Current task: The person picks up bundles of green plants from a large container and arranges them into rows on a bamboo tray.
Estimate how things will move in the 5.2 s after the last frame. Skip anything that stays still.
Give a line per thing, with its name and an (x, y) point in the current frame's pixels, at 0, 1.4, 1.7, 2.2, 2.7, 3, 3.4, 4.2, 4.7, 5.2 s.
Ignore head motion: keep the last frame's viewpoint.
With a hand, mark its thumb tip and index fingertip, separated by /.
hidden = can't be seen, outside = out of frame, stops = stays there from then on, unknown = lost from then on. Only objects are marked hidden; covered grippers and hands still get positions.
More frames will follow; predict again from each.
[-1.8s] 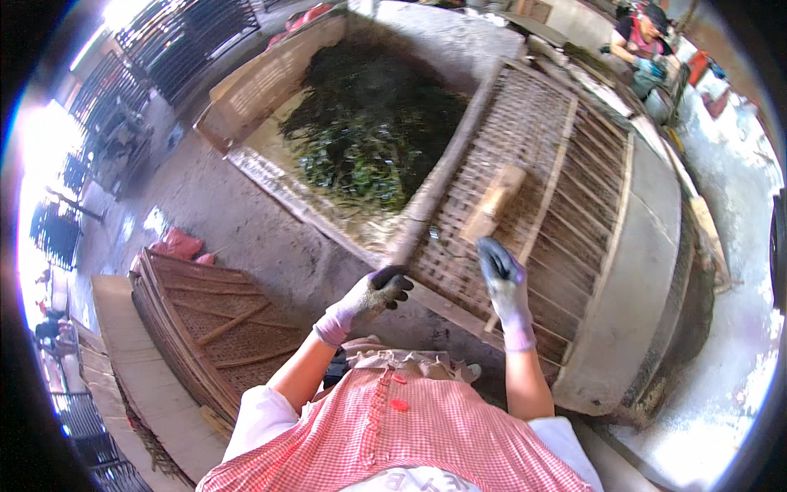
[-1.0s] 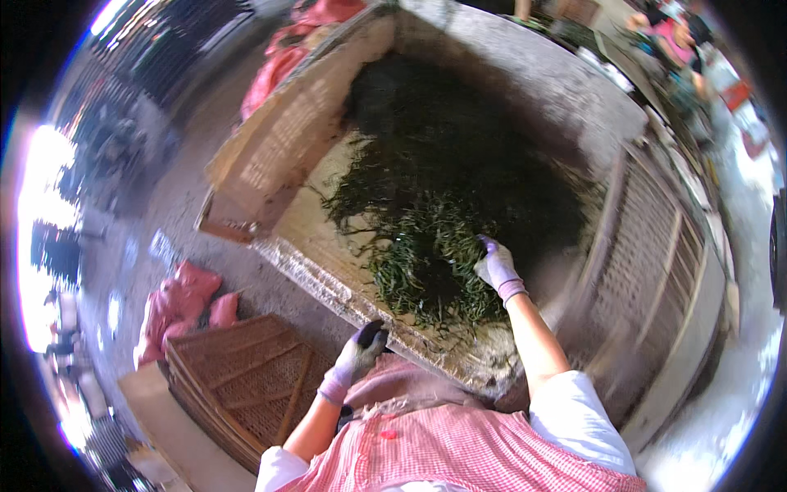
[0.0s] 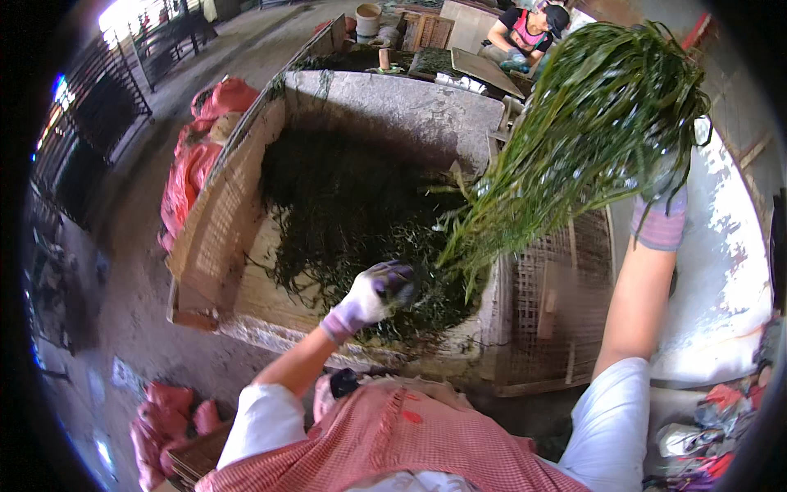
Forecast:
bundle of green seaweed strands: (590, 129) (452, 152) (442, 107) (540, 244) (636, 172) (623, 164) (564, 171) (544, 166) (551, 166) (534, 165)
left hand: (417, 294)/(420, 255) (500, 85)/(497, 75) outside (554, 207)/(550, 213) (608, 175)/(609, 162) (611, 164)/(612, 166) (546, 153)/(541, 156) (592, 194)/(590, 184) (575, 190)/(574, 173) (574, 192)/(568, 188)
right hand: (656, 116)/(647, 107) (415, 192)/(415, 161) (433, 277)/(434, 261) (550, 262)/(559, 188) (659, 185)/(651, 162) (648, 172)/(647, 157) (601, 185)/(593, 174) (569, 162)/(563, 154) (585, 162)/(579, 161) (556, 174)/(547, 161)

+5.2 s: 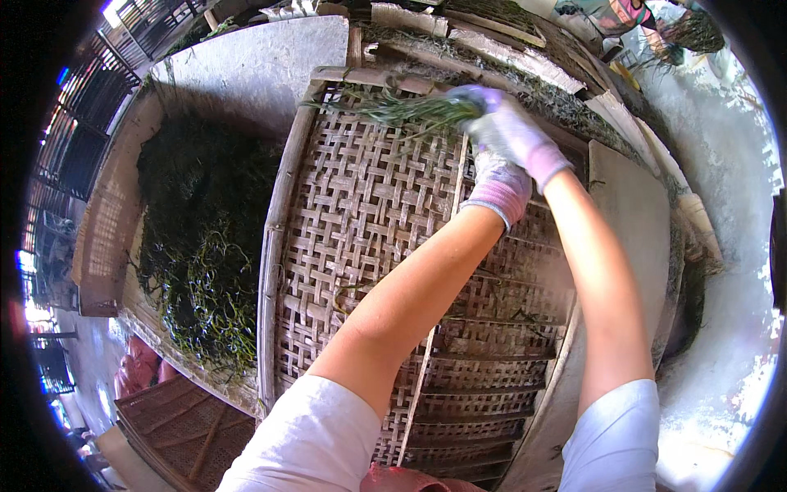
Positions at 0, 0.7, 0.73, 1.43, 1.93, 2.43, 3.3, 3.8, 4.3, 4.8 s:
wooden press block with handle: (338, 392) (338, 392) (338, 392) (338, 392) (338, 392) (338, 392) (338, 392) (342, 380) (537, 148) (537, 141)
bundle of green seaweed strands: (424, 113) (520, 134) (515, 137) (535, 144) (550, 156) (536, 145) (513, 135) (499, 126) (569, 159) hidden
left hand: (528, 173)/(521, 163) (574, 201)/(561, 189) (582, 207)/(569, 188) (507, 142)/(522, 97) (544, 160)/(582, 143) (511, 117)/(520, 89) (331, 357)/(324, 320) (341, 416)/(335, 397) (474, 169)/(488, 137) (433, 278)/(441, 230)
right hand: (471, 133)/(456, 105) (601, 165)/(609, 145) (596, 162)/(603, 142) (603, 158)/(604, 143) (609, 154)/(611, 138) (588, 156)/(592, 132) (527, 171)/(529, 144) (538, 161)/(536, 135) (607, 184)/(610, 157) (552, 230)/(552, 207)

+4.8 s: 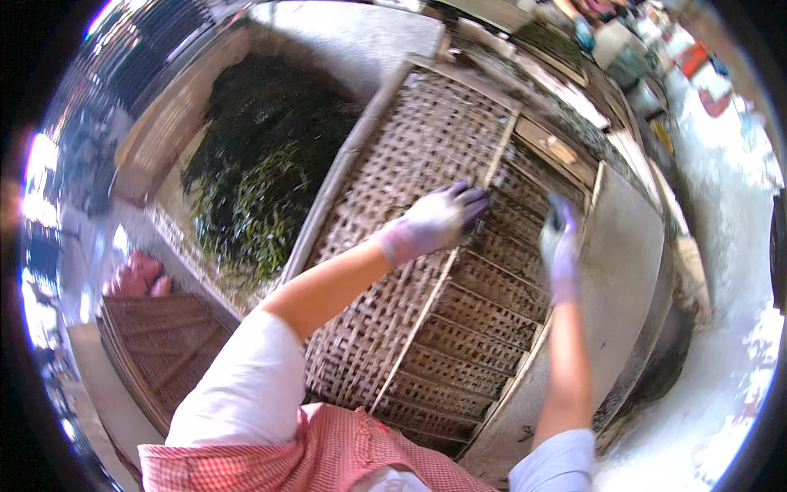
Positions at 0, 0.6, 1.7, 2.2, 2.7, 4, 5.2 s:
bundle of green seaweed strands: hidden hidden (190, 156) (210, 4) (183, 128) (97, 170) (517, 157)
left hand: (460, 225)/(474, 189) (190, 316)/(189, 300) (146, 147)/(149, 127) (172, 205)/(179, 175) (189, 183)/(216, 174) (102, 139)/(128, 126) (452, 105)/(452, 95)
right hand: (555, 211)/(558, 196) (305, 219)/(305, 208) (194, 111)/(205, 103) unknown

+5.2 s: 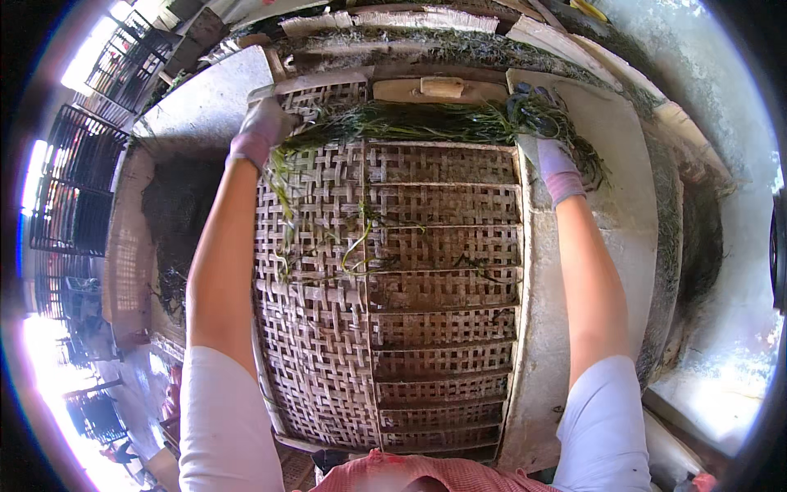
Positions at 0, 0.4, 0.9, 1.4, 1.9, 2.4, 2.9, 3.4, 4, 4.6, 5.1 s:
wooden press block with handle: (440, 90) (440, 90) (440, 90) (440, 90) (440, 90) (440, 90) (440, 90) (432, 89) (439, 122) stops
bundle of green seaweed strands: (424, 123) (406, 124) (371, 126) (392, 129) (443, 120) (406, 120) (464, 118) (411, 127) hidden hidden hidden
bundle of green seaweed strands: hidden hidden hidden hidden hidden hidden hidden hidden hidden (227, 287) (194, 287)
left hand: (323, 113)/(321, 102) (521, 148)/(513, 131) (441, 173)/(450, 143) (454, 159)/(450, 148) (451, 167)/(439, 162) (393, 136)/(393, 106) (462, 108)/(463, 68) (391, 165)/(361, 124) (223, 304)/(221, 292) (187, 336)/(184, 324) (200, 336)/(207, 313)
right hand: (543, 142)/(542, 135) (495, 78)/(490, 77) (447, 92)/(437, 87) (407, 125)/(394, 86) (501, 114)/(485, 87) (450, 103)/(431, 99) (486, 115)/(466, 88) (469, 107)/(456, 86) (344, 239)/(328, 209) (219, 272)/(227, 262) (189, 284)/(195, 277)

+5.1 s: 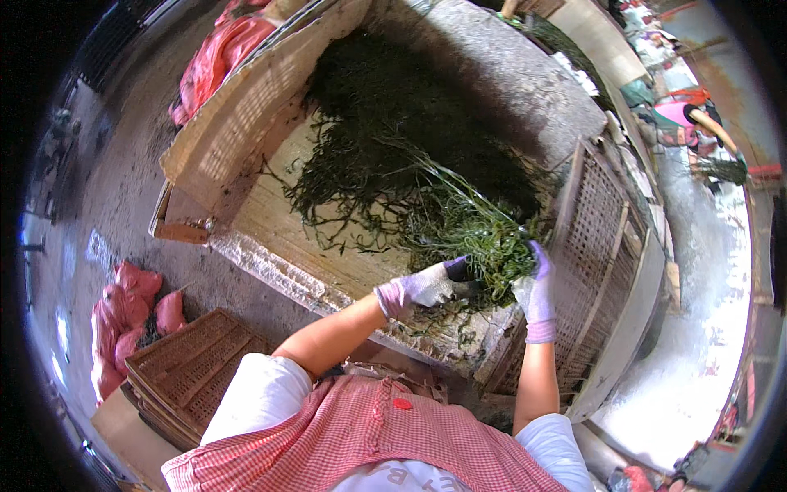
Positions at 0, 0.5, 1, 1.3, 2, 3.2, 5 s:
bundle of green seaweed strands: (486, 244) (717, 278) (675, 266) (575, 220) (613, 266) (624, 314) (605, 238)
left hand: (456, 297)/(474, 274) (690, 297)/(698, 260) (498, 280)/(508, 249) (524, 325)/(533, 300) (687, 272)/(678, 233) (595, 307)/(583, 299) (607, 268)/(613, 255)
right hand: (524, 250)/(512, 241) (750, 273)/(758, 237) (737, 256)/(748, 236) (618, 191)/(627, 159) (551, 281)/(574, 254) (654, 308)/(654, 306) (628, 250)/(630, 233)

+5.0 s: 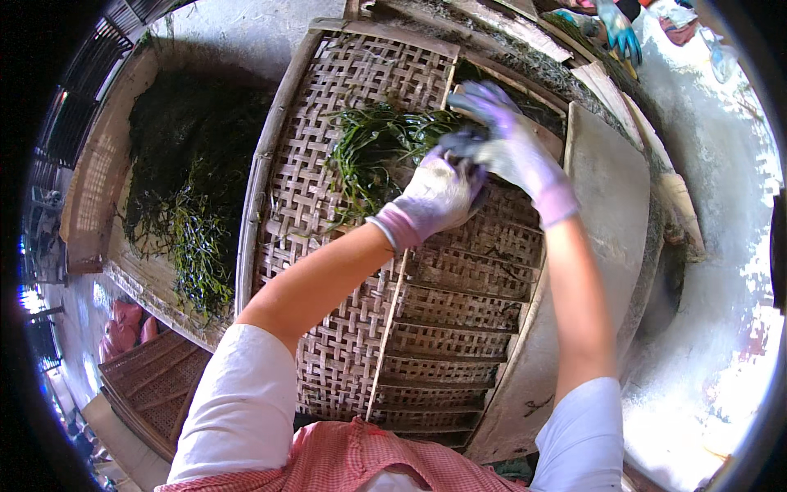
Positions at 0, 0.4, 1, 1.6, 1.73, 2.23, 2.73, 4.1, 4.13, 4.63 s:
bundle of green seaweed strands: (400, 138) (447, 144) (491, 149) (494, 153) (472, 141) (524, 176) (497, 156) hidden hidden hidden
bundle of green seaweed strands: hidden hidden hidden hidden hidden hidden hidden (219, 221) (213, 224) (165, 231)
left hand: (472, 197)/(479, 168) (488, 198)/(485, 187) (493, 205)/(486, 194) (435, 155)/(431, 108) (424, 148)/(426, 123) (507, 168)/(541, 129) (480, 187)/(480, 126) (200, 288)/(204, 261) (195, 285)/(198, 258) (253, 371)/(270, 363)
right hand: (457, 140)/(456, 104) (480, 148)/(486, 106) (534, 160)/(526, 146) (527, 145)/(514, 129) (498, 149)/(485, 128) (552, 179)/(557, 153) (534, 138)/(534, 118) (228, 209)/(235, 194) (224, 215)/(227, 198) (180, 227)/(166, 196)

